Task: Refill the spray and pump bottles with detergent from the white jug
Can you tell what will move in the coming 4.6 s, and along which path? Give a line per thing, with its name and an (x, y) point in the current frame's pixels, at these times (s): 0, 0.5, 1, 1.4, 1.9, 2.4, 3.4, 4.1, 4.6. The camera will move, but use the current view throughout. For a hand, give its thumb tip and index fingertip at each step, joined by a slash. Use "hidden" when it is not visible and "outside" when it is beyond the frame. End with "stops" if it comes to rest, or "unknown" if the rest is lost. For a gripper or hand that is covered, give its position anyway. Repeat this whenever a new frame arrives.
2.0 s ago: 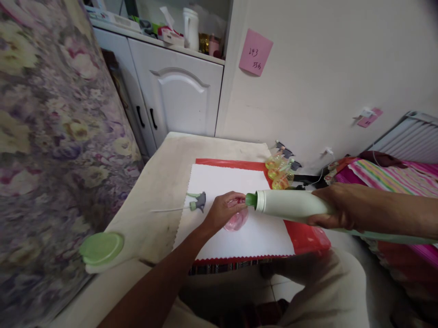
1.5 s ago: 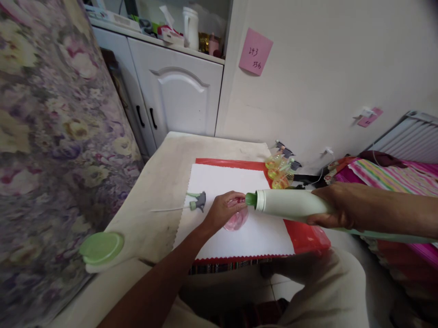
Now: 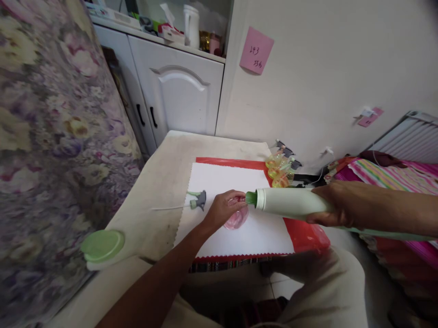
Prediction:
white detergent jug with green spout: (301, 203) (301, 203) (301, 211) (304, 226) (298, 193) (244, 160) (241, 165) stops
pink translucent spray bottle: (235, 216) (235, 216) (235, 216) (236, 215) (236, 214) (234, 208) (234, 212) (249, 224) (247, 226)
left hand: (247, 204)/(248, 199) (246, 204)/(248, 199) (246, 203)/(248, 199) (245, 203)/(248, 198) (241, 198)/(246, 196) (241, 198)/(245, 197) (236, 215)/(237, 195) (251, 236)/(251, 208) (210, 214)/(211, 213)
right hand: (308, 220)/(319, 217) (307, 221)/(318, 218) (308, 225)/(313, 224) (305, 233)/(305, 233) (318, 186)/(326, 203) (252, 165)/(250, 173) (229, 235)/(240, 199) (245, 239)/(252, 210) (247, 242)/(252, 210)

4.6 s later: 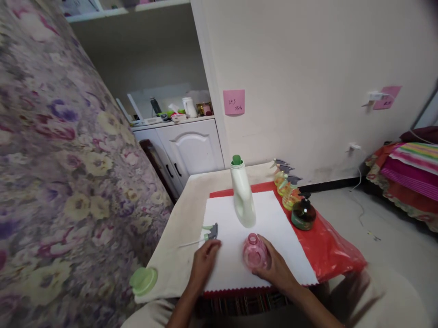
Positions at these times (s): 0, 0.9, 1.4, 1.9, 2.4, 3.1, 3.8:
pink translucent spray bottle: (255, 254) (255, 254) (253, 253) (255, 253) (256, 255) (268, 261) (278, 272)
gray and green trigger spray head with tube: (211, 233) (205, 226) (225, 211) (246, 226) (248, 230) (248, 230) (253, 226)
left hand: (218, 245)/(221, 244) (206, 236)/(203, 227) (234, 223)/(228, 212) (255, 234)/(247, 225) (257, 238)/(250, 230) (260, 241)/(252, 232) (261, 242)/(257, 230)
right hand: (256, 271)/(259, 236) (257, 271)/(258, 236) (258, 271)/(257, 235) (258, 270)/(257, 235) (257, 271)/(256, 235) (268, 278)/(267, 242) (286, 256)/(270, 251)

